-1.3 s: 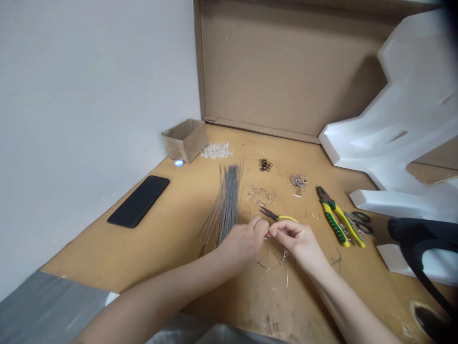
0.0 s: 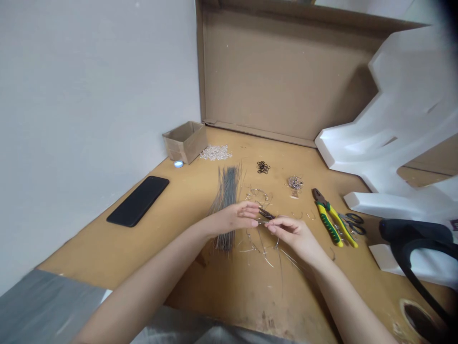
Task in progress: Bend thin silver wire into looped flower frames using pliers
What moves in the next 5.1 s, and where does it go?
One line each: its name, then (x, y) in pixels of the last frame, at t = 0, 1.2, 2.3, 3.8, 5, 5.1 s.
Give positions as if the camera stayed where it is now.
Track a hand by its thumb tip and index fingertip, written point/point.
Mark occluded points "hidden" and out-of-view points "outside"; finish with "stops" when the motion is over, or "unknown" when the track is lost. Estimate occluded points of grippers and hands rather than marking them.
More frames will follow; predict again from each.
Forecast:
left hand: (259, 226)/(262, 209) (256, 215)/(257, 219) (258, 213)/(262, 213) (256, 207)/(261, 210) (260, 213)/(255, 220) (260, 214)/(255, 221)
right hand: (270, 227)/(265, 227) (268, 225)/(267, 220) (273, 222)/(269, 216) (275, 219)/(272, 221) (272, 225)/(265, 220) (271, 225)/(265, 221)

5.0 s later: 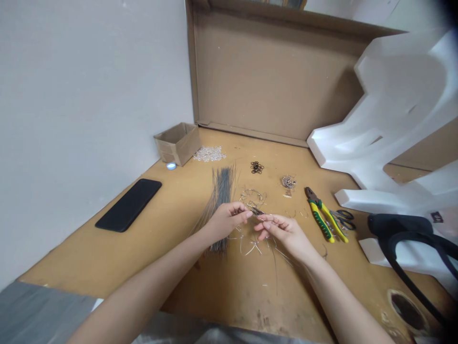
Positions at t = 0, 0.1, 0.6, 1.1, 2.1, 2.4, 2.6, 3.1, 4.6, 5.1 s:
left hand: (253, 213)/(249, 220) (253, 213)/(249, 220) (250, 206)/(247, 210) (250, 206)/(245, 208) (252, 212)/(249, 217) (254, 215)/(250, 220) (253, 213)/(250, 217) stops
right hand: (266, 224)/(259, 219) (265, 224)/(259, 220) (270, 221)/(263, 212) (268, 220)/(263, 216) (262, 228)/(262, 230) (263, 224)/(263, 228) (265, 221)/(263, 226) (264, 223)/(264, 227) (266, 220)/(266, 223) (269, 219)/(268, 211)

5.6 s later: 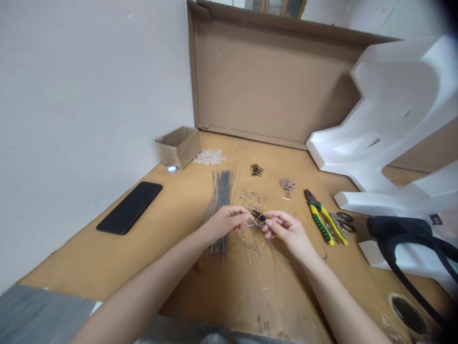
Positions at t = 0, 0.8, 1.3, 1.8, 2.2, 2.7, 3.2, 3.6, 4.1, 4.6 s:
looped silver wire flower frame: (255, 236) (255, 251) (259, 243) (261, 244) (257, 251) (256, 254) (257, 256) (258, 256) (252, 241) (253, 243)
left hand: (251, 216)/(253, 221) (258, 231)/(257, 236) (255, 232)/(253, 230) (253, 243)/(251, 236) (254, 233)/(248, 237) (253, 230)/(248, 234) (256, 231)/(251, 234) (258, 230)/(255, 236) (251, 220)/(250, 219) (253, 219)/(250, 225)
right hand: (267, 221)/(264, 216) (260, 229)/(259, 222) (267, 220)/(266, 220) (271, 217)/(270, 217) (260, 237)/(256, 223) (255, 240)/(252, 233) (255, 239)/(256, 233) (255, 238)/(257, 229) (262, 227)/(257, 224) (266, 225)/(260, 221)

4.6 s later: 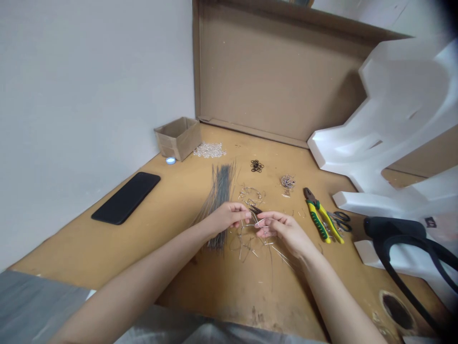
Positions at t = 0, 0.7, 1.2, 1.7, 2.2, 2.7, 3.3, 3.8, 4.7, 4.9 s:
looped silver wire flower frame: (252, 238) (252, 234) (253, 233) (253, 248) (253, 244) stops
left hand: (253, 214)/(249, 220) (253, 212)/(248, 218) (254, 213)/(249, 222) (257, 223)/(252, 230) (257, 225)/(257, 220) (256, 220)/(255, 222) stops
right hand: (266, 221)/(259, 216) (264, 222)/(263, 212) (264, 223)/(262, 215) (254, 229)/(256, 231) (260, 220)/(257, 225) (264, 216)/(262, 217) (263, 220)/(261, 220) (267, 216)/(266, 218) (267, 221)/(265, 225) (269, 220)/(267, 222)

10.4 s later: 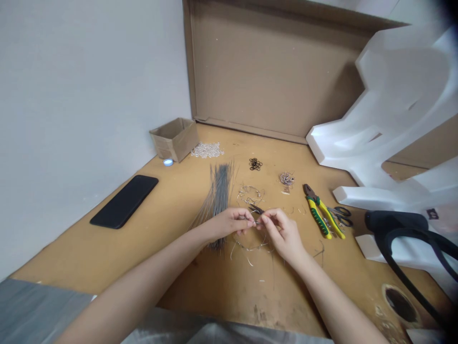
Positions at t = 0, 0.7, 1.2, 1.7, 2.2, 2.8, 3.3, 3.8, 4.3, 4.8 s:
looped silver wire flower frame: (250, 239) (251, 240) (251, 241) (251, 243) (251, 243) (253, 232) (250, 229) (249, 224) (243, 222) (242, 220)
yellow-handled needle-nose pliers: (260, 211) (260, 211) (260, 211) (260, 211) (260, 211) (260, 211) (259, 214) (280, 215) (238, 235) (239, 229)
left hand: (255, 224)/(254, 227) (256, 226)/(254, 228) (258, 228)/(254, 229) (254, 225)/(251, 228) (252, 218)/(251, 226) (250, 212)/(249, 220) (249, 211)/(247, 220) (246, 207)/(244, 216) (242, 203)/(240, 213) (242, 205)/(239, 214)
right hand: (264, 220)/(262, 222) (265, 219)/(264, 221) (265, 218)/(264, 221) (260, 220)/(261, 224) (261, 220)/(259, 225) (282, 215)/(279, 209) (272, 229)/(267, 217) (309, 219)/(287, 210) (269, 236)/(260, 234) (260, 229)/(259, 236)

